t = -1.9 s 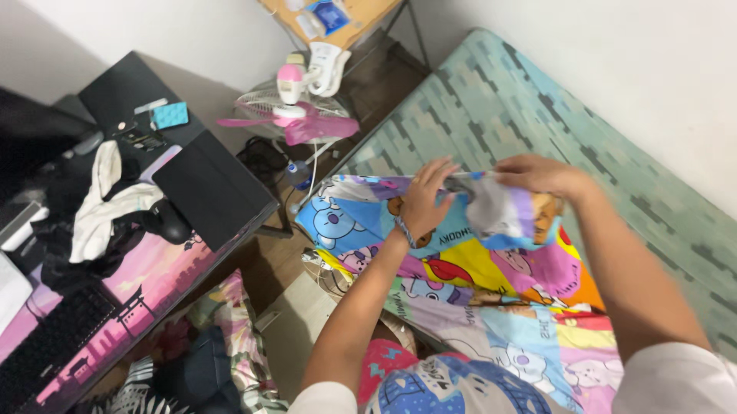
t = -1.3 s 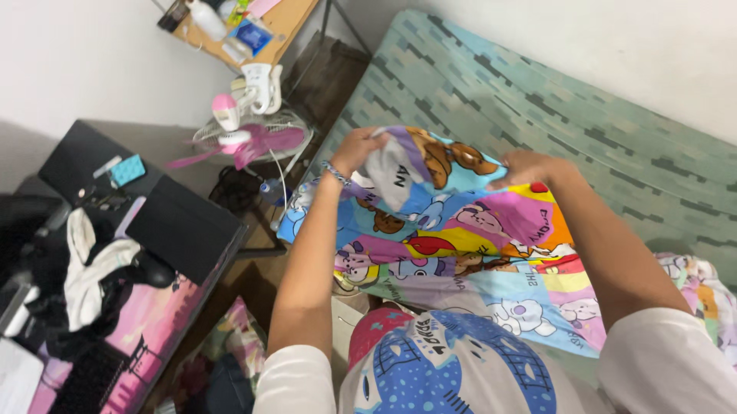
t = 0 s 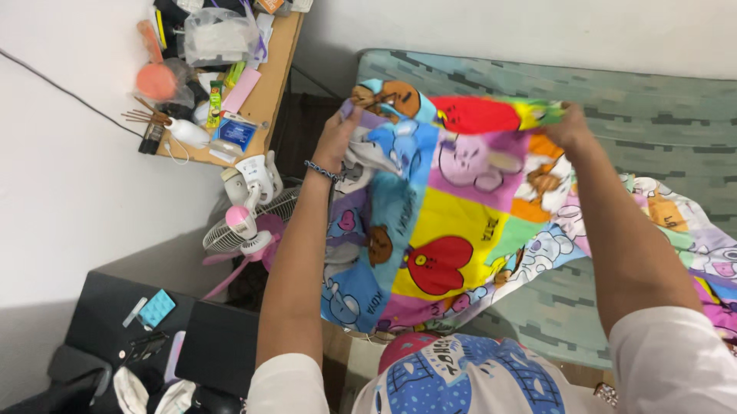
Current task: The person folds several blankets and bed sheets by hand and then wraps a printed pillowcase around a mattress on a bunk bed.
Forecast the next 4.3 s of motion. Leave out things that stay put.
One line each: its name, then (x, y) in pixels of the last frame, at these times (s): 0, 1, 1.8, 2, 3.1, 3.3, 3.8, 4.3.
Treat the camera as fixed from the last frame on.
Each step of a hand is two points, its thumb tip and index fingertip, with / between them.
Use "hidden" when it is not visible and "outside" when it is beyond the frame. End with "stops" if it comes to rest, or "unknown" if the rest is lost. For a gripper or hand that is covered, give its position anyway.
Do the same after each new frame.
colorful cartoon-print fitted sheet: (461, 219) (450, 221) (453, 188) (434, 175) (424, 143) (422, 139) (418, 145) (416, 144)
left hand: (357, 110)/(365, 104) (399, 174)/(398, 167) (351, 149)/(349, 147) (353, 143)/(352, 142) (365, 76)/(364, 92) (365, 77)/(364, 88) (362, 90)/(359, 94) (364, 87)/(360, 91)
right hand: (536, 125)/(559, 99) (464, 72)/(460, 76) (451, 3)/(450, 2) (435, 15)/(436, 15) (415, 40)/(412, 36) (414, 43)/(410, 38) (405, 59)/(397, 50) (397, 53)/(398, 44)

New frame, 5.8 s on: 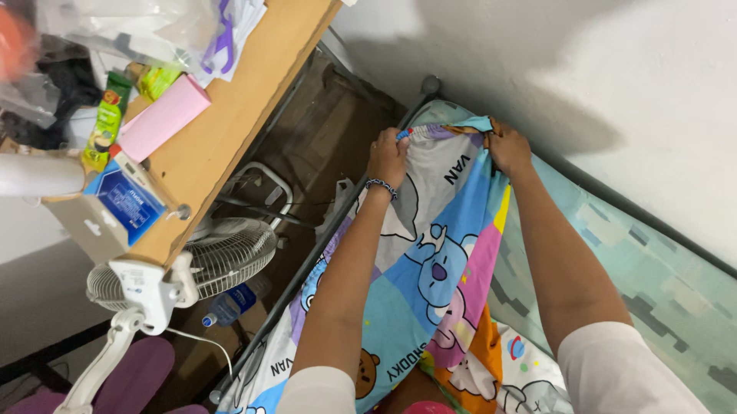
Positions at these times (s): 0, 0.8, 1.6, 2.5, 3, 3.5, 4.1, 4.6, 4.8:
colorful cartoon-print fitted sheet: (432, 276) (431, 271) (431, 267) (425, 249) (425, 251) (419, 247) stops
left hand: (406, 138)/(400, 133) (415, 133)/(404, 130) (414, 124)/(402, 121) (384, 116)/(399, 94) (392, 129)/(401, 120) (390, 144)/(380, 150) (423, 117)/(415, 115) (397, 114)/(400, 128) (394, 122)/(391, 133)
right hand: (490, 129)/(492, 126) (497, 127)/(500, 140) (508, 134)/(516, 139) (486, 114)/(480, 98) (485, 117)/(476, 110) (482, 119)/(482, 118) (479, 112)/(479, 118) (483, 129)/(470, 112) (485, 129)/(470, 113)

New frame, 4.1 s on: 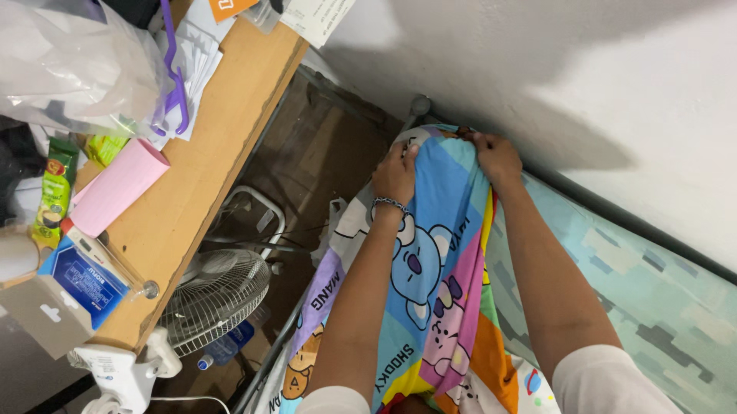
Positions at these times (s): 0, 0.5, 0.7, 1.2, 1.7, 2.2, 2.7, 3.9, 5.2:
colorful cartoon-print fitted sheet: (420, 282) (422, 275) (421, 277) (412, 277) (404, 290) (406, 308) (412, 325) outside outside
left hand: (415, 147)/(406, 143) (387, 142)/(391, 150) (384, 150)/(382, 156) (356, 217)/(357, 216) (338, 302)/(328, 277) (353, 359)/(350, 330) outside outside outside
right hand: (475, 135)/(476, 139) (480, 156)/(465, 140) (482, 154)/(465, 139) (481, 153)/(468, 139) (470, 226)/(497, 186) (453, 342)/(501, 307) outside/(453, 395) outside outside

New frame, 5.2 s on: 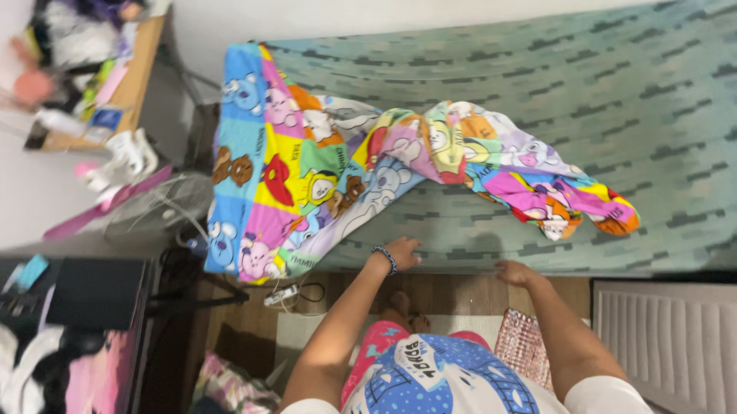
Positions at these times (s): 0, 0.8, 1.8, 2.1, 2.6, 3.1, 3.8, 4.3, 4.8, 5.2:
colorful cartoon-print fitted sheet: (368, 167) (368, 167) (368, 167) (368, 167) (366, 159) (370, 164) (417, 160) (431, 136) (396, 153) (385, 157)
left hand: (418, 260)/(419, 243) (411, 259)/(415, 246) (431, 269)/(438, 257) (431, 261)/(437, 249) (452, 170)/(453, 161) (455, 169)/(447, 167) (531, 218)/(538, 204) (598, 98)/(606, 35) (528, 178)/(523, 161) (512, 154)/(508, 148)
right hand: (485, 275)/(483, 261) (470, 270)/(469, 260) (492, 301)/(492, 291) (496, 285)/(495, 275) (528, 247)/(525, 236) (581, 217)/(579, 217) (692, 75)/(677, 57) (693, 89)/(661, 89) (674, 149)/(663, 171) (626, 131)/(639, 139)

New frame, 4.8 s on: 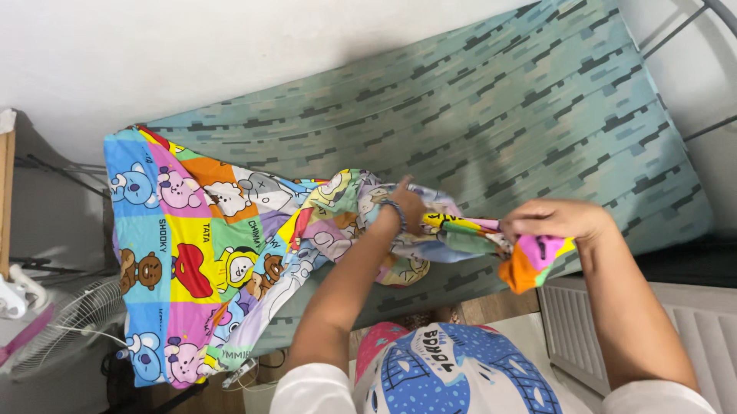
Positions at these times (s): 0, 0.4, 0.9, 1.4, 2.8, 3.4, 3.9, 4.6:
colorful cartoon-print fitted sheet: (294, 236) (291, 232) (320, 220) (311, 221) (354, 238) (343, 233) (350, 224) (358, 217)
left hand: (422, 238)/(417, 218) (406, 211)/(402, 204) (387, 278)/(384, 266) (444, 251)/(448, 235) (562, 178)/(577, 149) (584, 228)/(583, 206) (591, 162)/(608, 166) (502, 248)/(503, 243)
right hand: (514, 230)/(518, 242) (496, 179)/(512, 179) (605, 125)/(610, 134) (495, 153)/(500, 153) (599, 226)/(587, 212) (600, 223)/(583, 220) (637, 222)/(612, 211) (732, 278)/(696, 258)

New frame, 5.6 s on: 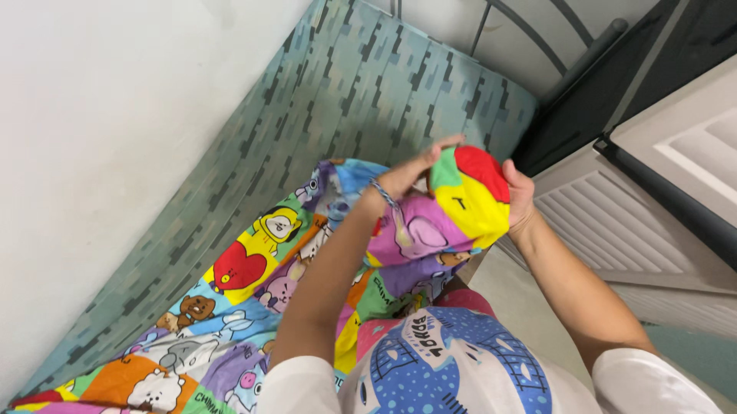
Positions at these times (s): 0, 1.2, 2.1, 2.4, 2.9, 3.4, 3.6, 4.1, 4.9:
colorful cartoon-print fitted sheet: (288, 287) (388, 203) (384, 218) (389, 195) (402, 182) (408, 172) (413, 167) (417, 166) (415, 175)
left hand: (436, 157)/(453, 149) (435, 84)/(433, 91) (378, 173)/(375, 168) (413, 97)/(409, 98) (422, 94)/(420, 85) (412, 89)/(414, 81) (421, 89)/(424, 78) (429, 93)/(433, 78) (439, 113)/(445, 98)
right hand: (511, 163)/(463, 156) (499, 130)/(488, 130) (513, 130)/(510, 124) (527, 125)/(525, 125) (537, 125)/(536, 126) (530, 123)/(524, 125) (538, 122)/(524, 125) (539, 128)/(521, 131) (538, 131)/(521, 136)

